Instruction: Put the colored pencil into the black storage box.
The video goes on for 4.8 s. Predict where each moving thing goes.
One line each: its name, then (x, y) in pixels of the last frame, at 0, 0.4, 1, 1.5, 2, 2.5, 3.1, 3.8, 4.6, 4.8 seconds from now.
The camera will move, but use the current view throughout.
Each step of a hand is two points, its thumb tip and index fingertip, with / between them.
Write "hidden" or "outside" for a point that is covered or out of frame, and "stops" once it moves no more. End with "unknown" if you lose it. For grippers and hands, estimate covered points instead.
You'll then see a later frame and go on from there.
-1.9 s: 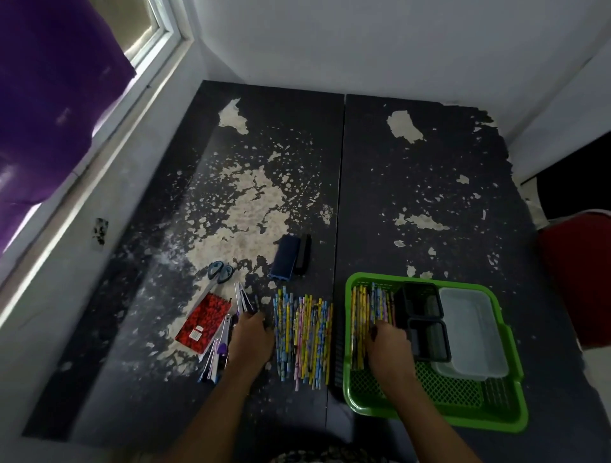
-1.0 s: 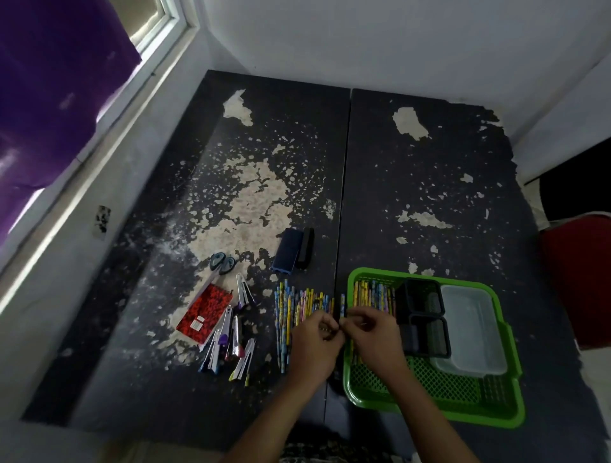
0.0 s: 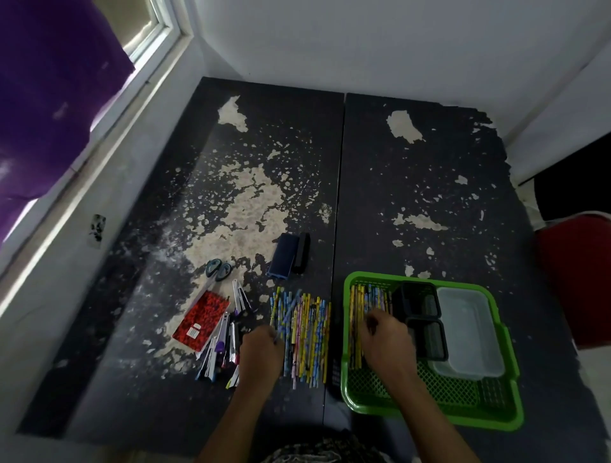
blue patterned pencil: (288, 313) (312, 305) (363, 310) (378, 324) hidden hidden hidden hidden hidden hidden
gray-blue patterned pencil: hidden (296, 316) (309, 295) (331, 307) (377, 323) hidden hidden hidden hidden hidden
blue patterned pencil: hidden hidden hidden hidden hidden (280, 322) (287, 311) (380, 324) hidden hidden
left hand: (278, 340)/(281, 347) (298, 331)/(299, 327) (297, 324)/(301, 323) (321, 332)/(329, 333) (305, 338)/(307, 336) (275, 349)/(273, 357) (300, 342)/(292, 343) (295, 335)/(290, 342) (302, 337)/(291, 345) (305, 334)/(289, 348)
right hand: (362, 322)/(364, 326) (326, 316)/(326, 322) (359, 319)/(361, 316) (376, 312)/(379, 324) (365, 323)/(375, 322) (368, 322)/(377, 330) (362, 313)/(362, 319) (390, 318)/(386, 320) (368, 312)/(378, 324) (362, 318)/(366, 328)

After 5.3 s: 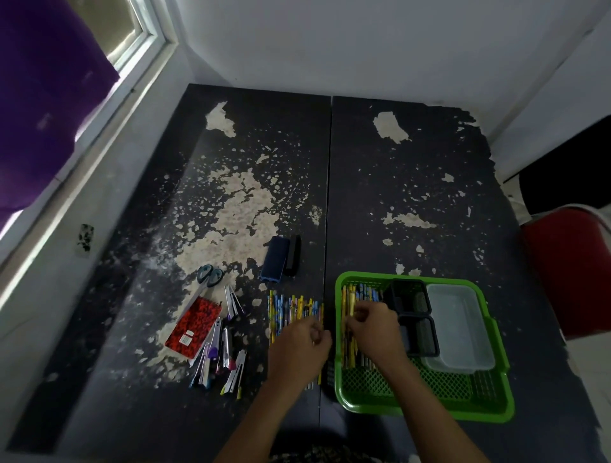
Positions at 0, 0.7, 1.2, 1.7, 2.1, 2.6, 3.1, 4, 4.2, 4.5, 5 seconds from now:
dark yellow patterned pencil: hidden (273, 321) (270, 318) (350, 315) (366, 324) hidden hidden hidden hidden hidden hidden
yellow patterned pencil: hidden hidden hidden (270, 322) (270, 322) (272, 320) (280, 317) (333, 330) (348, 336) (355, 326) hidden
left hand: (326, 330)/(322, 332) (272, 337)/(269, 344) (286, 330)/(281, 339) (314, 326)/(314, 328) (272, 333)/(269, 334) (279, 334)/(272, 339) (287, 329)/(288, 334) (331, 354)/(335, 356) (340, 349)/(342, 353) (294, 335)/(296, 335) (276, 347)/(277, 354)
right hand: (348, 318)/(353, 321) (357, 315)/(364, 325) (359, 299)/(360, 300) (350, 308)/(348, 308) (378, 314)/(374, 320) (362, 315)/(365, 323) (361, 309)/(358, 312) (341, 304)/(341, 313) (338, 325)/(342, 319) (357, 304)/(362, 301) (369, 322)/(367, 322)

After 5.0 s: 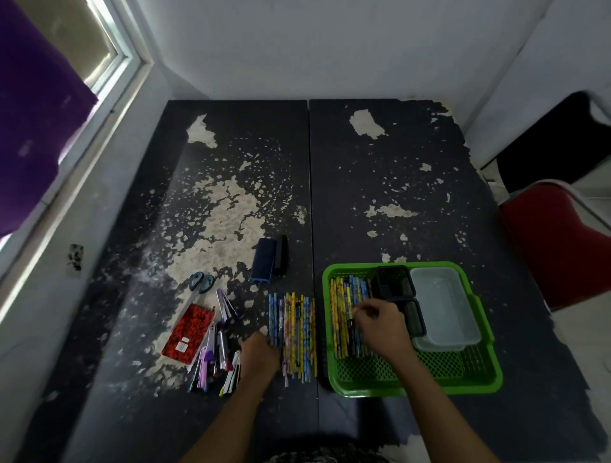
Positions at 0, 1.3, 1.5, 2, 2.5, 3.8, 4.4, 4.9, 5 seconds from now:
blue patterned pencil: (270, 327) (352, 310) hidden hidden hidden hidden hidden hidden hidden
light blue pencil: (276, 329) (276, 329) (268, 325) (331, 293) (348, 299) hidden hidden hidden hidden
blue and lilac pencil: hidden (273, 329) (273, 329) (273, 329) (273, 329) (271, 330) (284, 300) (344, 310) (342, 316)
left hand: (269, 344)/(271, 350) (273, 360)/(272, 363) (274, 354)/(272, 357) (327, 334)/(323, 331) (272, 370)/(269, 371) (276, 360)/(274, 378) (294, 337)/(294, 348) (322, 334)/(324, 337) (291, 328)/(295, 327)
right hand: (355, 309)/(354, 309) (344, 326)/(347, 333) (348, 326)/(348, 330) (326, 320)/(324, 331) (353, 320)/(357, 320) (355, 329)/(354, 336) (344, 320)/(343, 326) (340, 322)/(340, 329) (339, 324)/(343, 332)

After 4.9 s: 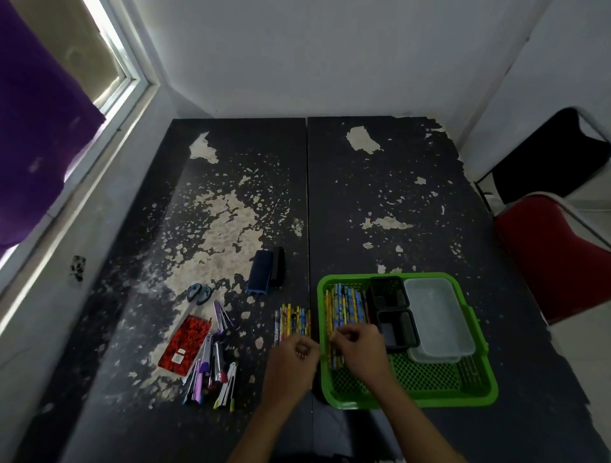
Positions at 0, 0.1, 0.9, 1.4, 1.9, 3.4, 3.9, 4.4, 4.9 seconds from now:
pale patterned pencil: (277, 336) (277, 336) (276, 338) (297, 314) (347, 326) hidden hidden hidden hidden
lilac patterned pencil: hidden hidden hidden hidden (282, 345) (336, 323) (332, 322) hidden hidden
light blue pencil: hidden hidden hidden hidden hidden (279, 337) (277, 334) (274, 321) (335, 310)
left hand: (316, 344)/(317, 348) (285, 339)/(289, 338) (281, 359)/(274, 372) (300, 343)/(302, 346) (287, 341)/(287, 341) (299, 332)/(299, 338) (278, 361)/(275, 367) (279, 353)/(275, 356) (310, 337)/(310, 340)
right hand: (333, 333)/(333, 340) (333, 335)/(337, 343) (342, 327)/(340, 334) (332, 325)/(330, 336) (342, 324)/(347, 332) (331, 327)/(334, 333) (331, 320)/(332, 326) (340, 325)/(336, 328) (333, 326)/(336, 344)

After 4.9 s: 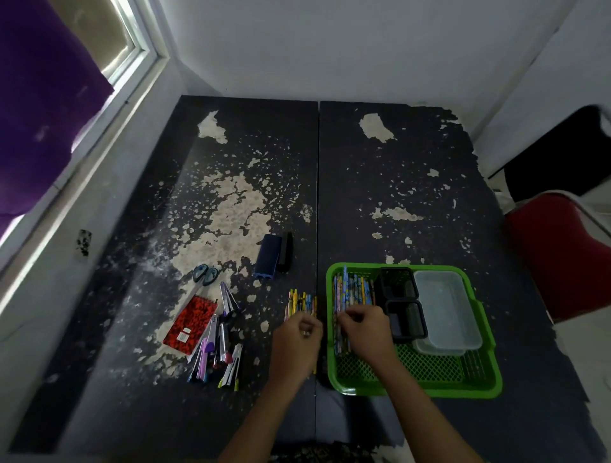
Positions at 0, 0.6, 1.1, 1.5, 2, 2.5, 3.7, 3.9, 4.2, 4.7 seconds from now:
pink pencil: (284, 338) (283, 337) (280, 333) (284, 335) (326, 285) (347, 304) hidden hidden hidden hidden
pink and yellow pencil: hidden hidden (288, 325) (288, 325) (288, 325) (288, 325) (353, 300) (351, 307) (347, 311) (347, 311)
yellow and pink patterned pencil: hidden hidden hidden hidden hidden hidden (288, 319) (288, 319) (286, 319) (334, 279)
left hand: (319, 323)/(319, 326) (285, 368)/(279, 369) (282, 361)/(284, 367) (281, 363)/(282, 364) (323, 319)/(320, 318) (312, 327)/(314, 327) (308, 317)/(309, 321) (284, 341)/(280, 344) (286, 344)/(284, 352) (336, 318)/(335, 317)
right hand: (341, 313)/(344, 331) (342, 314)/(343, 324) (343, 314)/(340, 323) (341, 314)/(336, 323) (324, 308)/(322, 308) (337, 315)/(337, 323) (348, 308)/(351, 323) (347, 309)/(351, 318) (346, 310)/(348, 317) (335, 294)/(335, 296)

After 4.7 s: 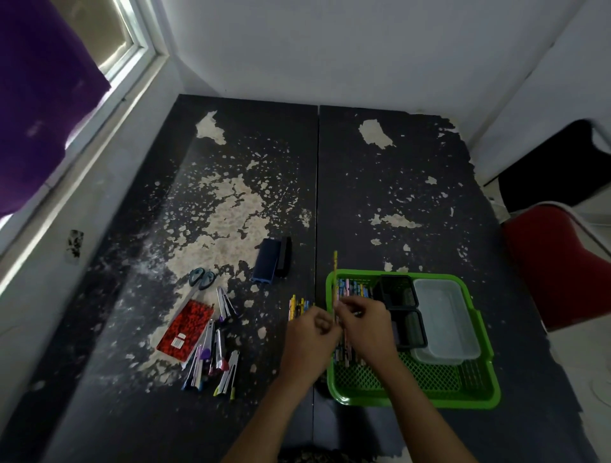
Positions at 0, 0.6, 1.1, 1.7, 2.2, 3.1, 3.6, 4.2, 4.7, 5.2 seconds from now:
yellow and pink patterned pencil: (336, 286) (362, 317) hidden hidden hidden hidden hidden hidden hidden hidden
yellow pencil: hidden (293, 325) (288, 320) (330, 306) (368, 314) stops
golden yellow pencil: hidden (289, 328) (281, 318) (317, 293) (324, 296) (331, 306) (365, 325) stops
blue and pink pencil: hidden hidden hidden hidden hidden hidden hidden (295, 341) (289, 343) (348, 318)
pink patterned pencil: hidden hidden hidden hidden hidden hidden (289, 335) (289, 335) (278, 338) (274, 342)
left hand: (337, 327)/(336, 326) (290, 341)/(290, 340) (278, 341)/(283, 342) (315, 321)/(320, 316) (315, 305)/(316, 301) (334, 320)/(331, 318) (308, 355)/(308, 350) (289, 375)/(284, 387) (297, 378)/(287, 399) (348, 365)/(336, 378)
right hand: (337, 302)/(336, 304) (374, 319)/(372, 321) (358, 315)/(365, 328) (330, 304)/(326, 309) (374, 317)/(371, 315) (346, 318)/(345, 340) (371, 360)/(373, 366) (374, 359)/(379, 372) (369, 356)/(367, 360) (339, 344)/(355, 368)

